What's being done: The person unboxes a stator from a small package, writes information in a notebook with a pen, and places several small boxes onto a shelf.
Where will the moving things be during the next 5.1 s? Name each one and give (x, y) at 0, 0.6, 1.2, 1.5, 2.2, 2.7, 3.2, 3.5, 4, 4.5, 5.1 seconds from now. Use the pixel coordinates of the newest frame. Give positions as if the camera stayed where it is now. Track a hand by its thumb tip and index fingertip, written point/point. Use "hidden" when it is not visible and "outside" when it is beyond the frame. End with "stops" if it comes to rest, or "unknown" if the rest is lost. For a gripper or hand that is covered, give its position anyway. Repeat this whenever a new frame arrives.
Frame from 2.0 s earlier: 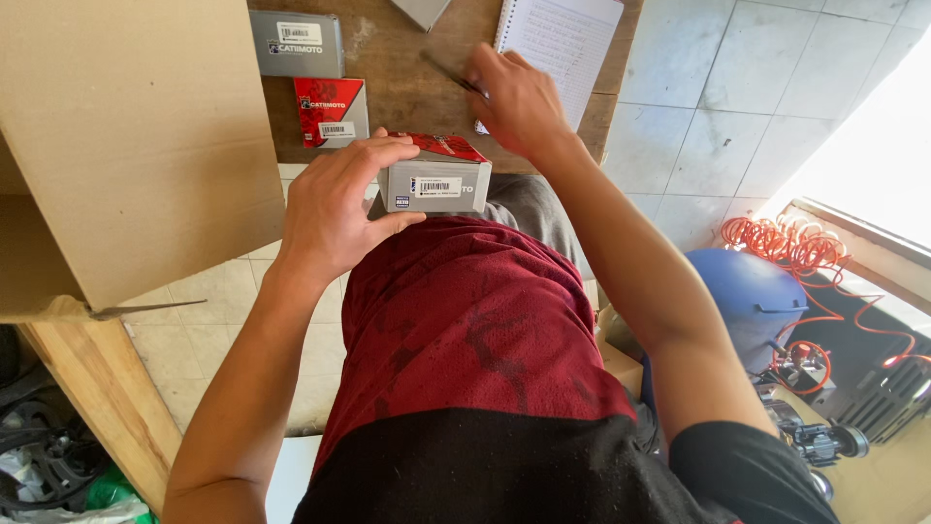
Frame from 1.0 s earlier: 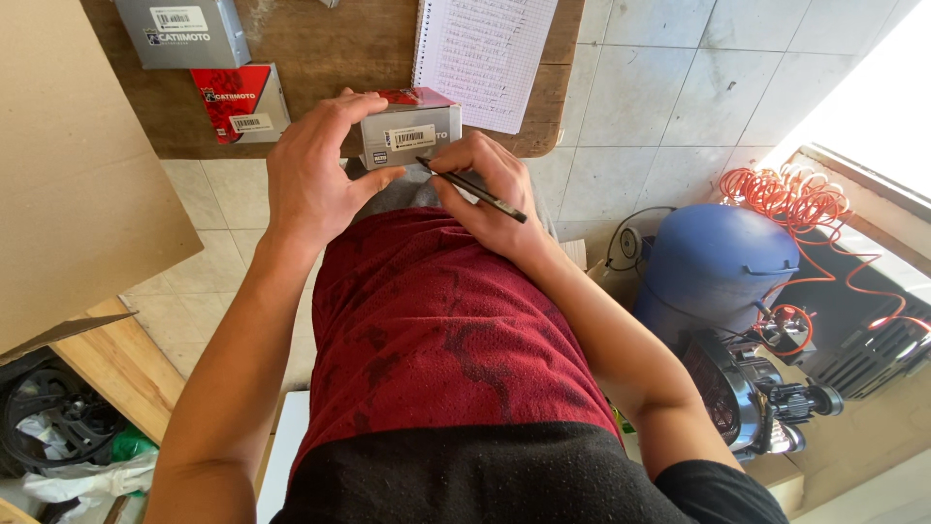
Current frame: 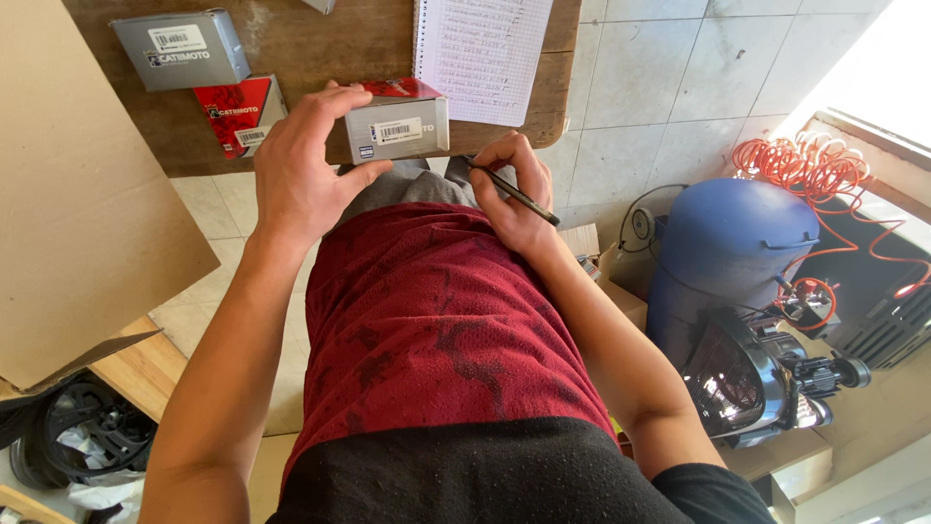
gray and red Catimoto stator box: (397, 122) (369, 100) (379, 98) (381, 98) (389, 112) stops
black pen: (514, 192) (533, 146) stops
left hand: (390, 164)/(363, 97) (378, 140)/(330, 87) (393, 135)/(338, 93) (400, 138)/(341, 97) (434, 150)/(347, 64) (423, 146)/(349, 71) (400, 130)/(348, 69) stops
right hand: (478, 171)/(483, 165) (521, 136)/(522, 119) (520, 135)/(524, 113) (521, 133)/(525, 114) (522, 134)/(526, 116) (519, 135)/(525, 116) (520, 135)/(525, 119) (520, 138)/(524, 123) (523, 138)/(525, 128) (534, 134)/(523, 126) (524, 131)/(524, 130)

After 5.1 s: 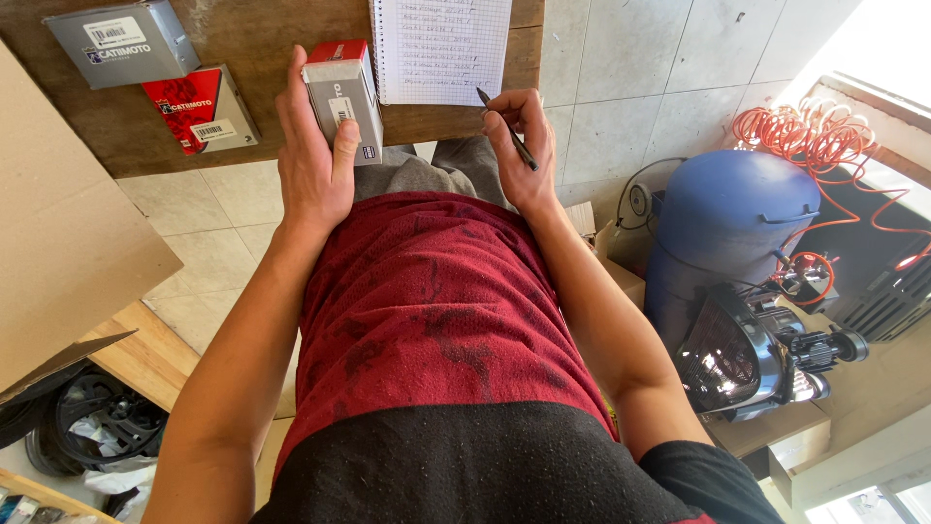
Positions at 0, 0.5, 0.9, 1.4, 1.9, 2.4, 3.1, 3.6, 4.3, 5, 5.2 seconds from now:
black pen: (506, 128) (502, 132) (500, 137) (496, 137) (498, 135) (500, 137) (505, 138) (489, 119) stops
right hand: (490, 113)/(492, 112) (490, 115)/(491, 113) (490, 120)/(515, 134) (481, 120)/(514, 140) (480, 120)/(516, 141) (481, 121)/(514, 140) (495, 115)/(497, 101) (480, 91)/(491, 89) stops

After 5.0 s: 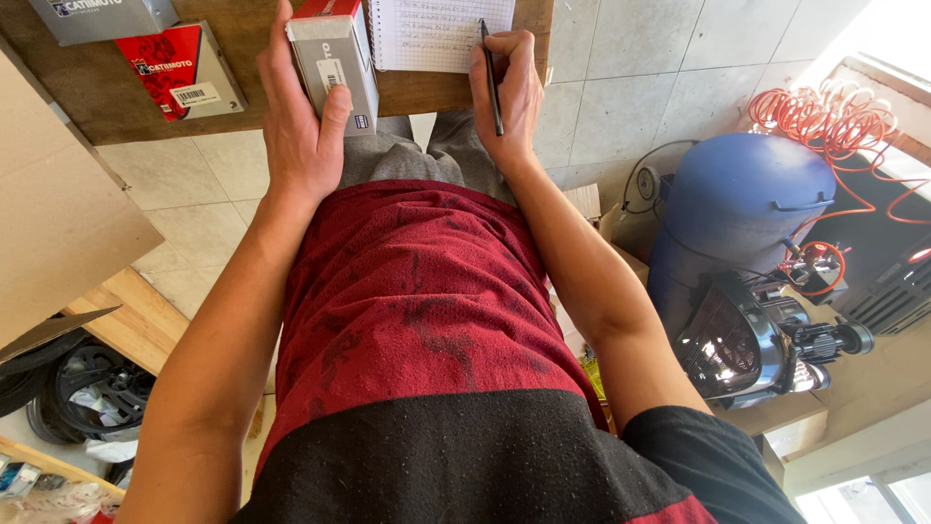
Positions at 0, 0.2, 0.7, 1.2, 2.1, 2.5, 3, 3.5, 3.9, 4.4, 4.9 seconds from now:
gray and red Catimoto stator box: (333, 64) (333, 65) (335, 69) (337, 76) (362, 84) (364, 86) (361, 79) (382, 71) (399, 64) (394, 62) (421, 68)
black pen: (492, 77) (494, 80) (468, 115) (388, 122) (270, 54) stops
left hand: (338, 87)/(278, 13) (338, 88)/(278, 14) (381, 143)/(275, 8) (358, 143)/(303, 3) (354, 154)/outside (353, 158)/(350, 0) (377, 144)/outside (378, 67)/outside (387, 123)/outside (381, 125)/(359, 5) (335, 101)/(357, 47)
right hand: (479, 53)/(490, 53) (481, 51)/(491, 52) (457, 134)/(481, 55) (425, 145)/(433, 55) (435, 105)/(429, 90) (442, 88)/(447, 30) (401, 118)/(415, 37) (372, 147)/(413, 40) (393, 145)/(437, 88) (408, 143)/(421, 19) (406, 147)/(458, 50)

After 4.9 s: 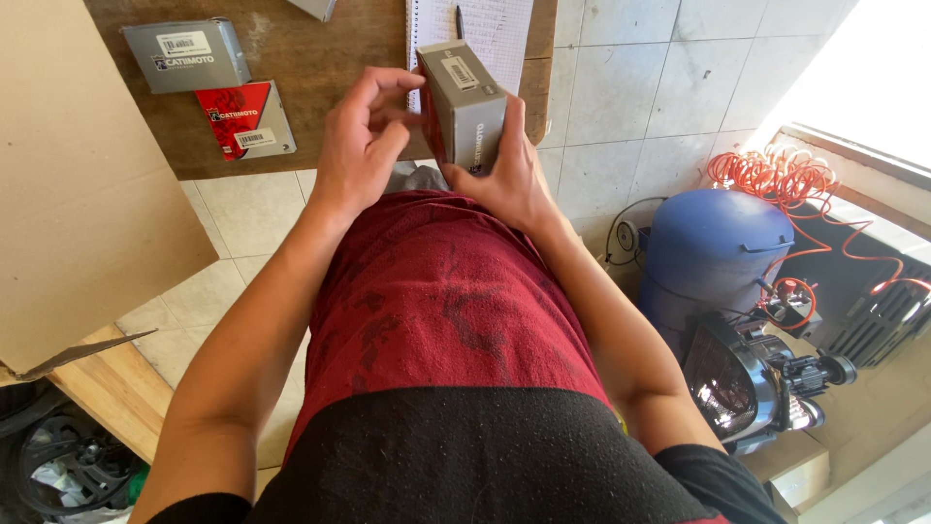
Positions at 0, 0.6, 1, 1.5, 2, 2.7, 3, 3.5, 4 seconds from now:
gray and red Catimoto stator box: (461, 106) (466, 110) (463, 115) (444, 110) (481, 121) (473, 123) (470, 120) (459, 132) (457, 126)
left hand: (395, 129)/(419, 87) (439, 153)/(443, 60) (431, 142)/(443, 69) (431, 147)/(426, 74) (346, 139)/(366, 90) (460, 179)/(433, 177) (451, 181)/(435, 155) (454, 200)/(435, 80) (445, 214)/(426, 52)
right hand: (446, 167)/(489, 95) (446, 161)/(483, 95) (447, 172)/(482, 98) (437, 164)/(462, 82) (504, 151)/(514, 96) (513, 152)/(492, 96) (510, 139)/(490, 95) (501, 135)/(473, 100) (502, 143)/(474, 87)

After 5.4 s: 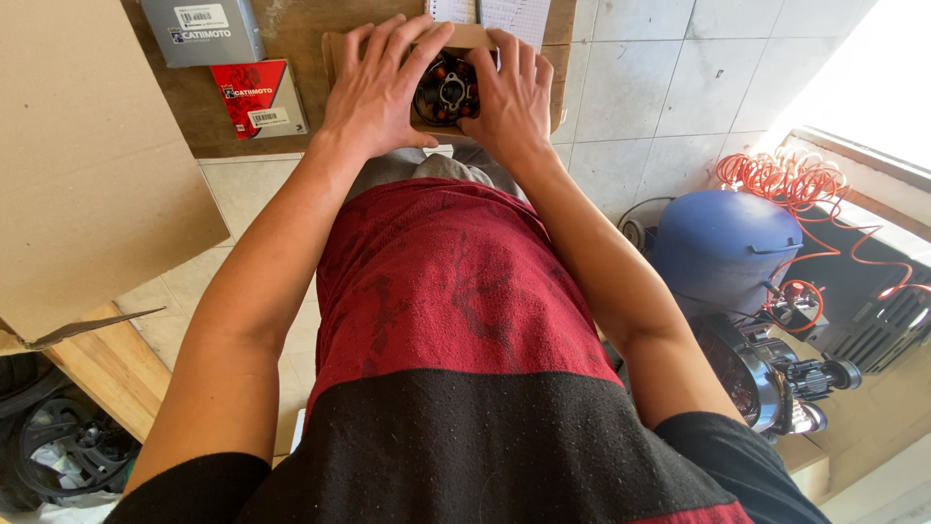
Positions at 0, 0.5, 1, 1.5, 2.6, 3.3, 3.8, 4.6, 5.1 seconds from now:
gray and red Catimoto stator box: (449, 84) (450, 85) (460, 81) (478, 67) (485, 76) stops
stator with copper coils and black cable: (451, 92) (451, 98) (465, 102) (487, 101) (458, 87) (477, 95) (471, 115) (451, 91) (467, 108)
left hand: (435, 152)/(445, 24) (434, 145)/(450, 31) (437, 150)/(453, 24) (490, 165)/(479, 40) (465, 104)/(455, 72) (452, 86)/(481, 80) (486, 106)/(471, 85) (433, 96)/(435, 67) (458, 119)/(441, 90)
right hand: (466, 119)/(477, 56) (465, 124)/(464, 80) (478, 111)/(471, 79) (512, 111)/(525, 87) (473, 115)/(517, 47) (503, 111)/(511, 64) (502, 94)/(509, 83) (659, 98)/(651, 97) (535, 144)/(554, 122)

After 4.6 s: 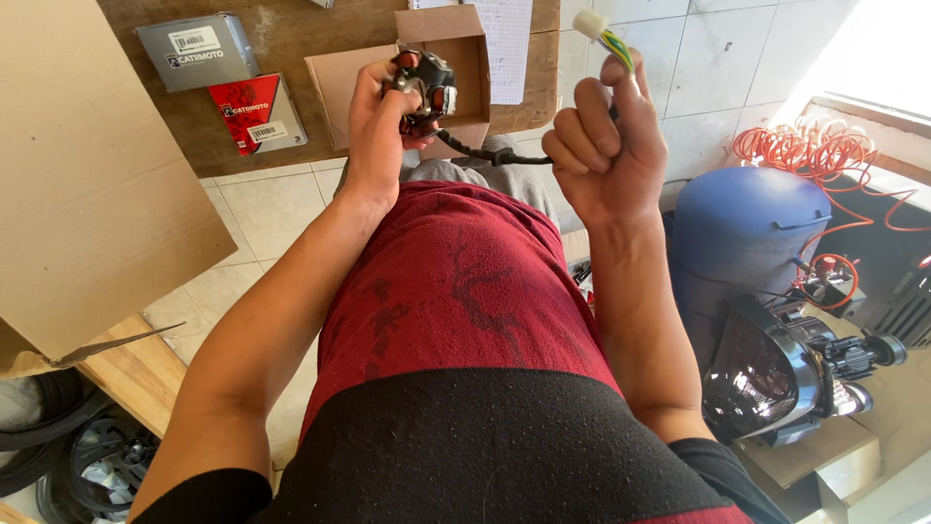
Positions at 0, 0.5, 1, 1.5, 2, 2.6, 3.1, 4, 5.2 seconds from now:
stator with copper coils and black cable: (422, 93) (443, 109) (446, 126) (433, 101) (445, 106) (434, 103) (431, 99) (479, 129) (494, 119)
left hand: (412, 100)/(411, 72) (438, 120)/(419, 94) (445, 127)/(430, 111) (432, 93)/(409, 86) (446, 95)/(414, 74) (436, 93)/(409, 67) (433, 91)/(409, 60) (487, 144)/(484, 95) (456, 65)/(474, 38)
right hand: (620, 80)/(610, 80) (511, 138)/(528, 114) (538, 101)/(508, 119) (530, 104)/(517, 108) (585, 81)/(547, 99) (558, 97)/(543, 101) (567, 102)/(547, 97) (545, 86)/(550, 87) (508, 130)/(510, 87)

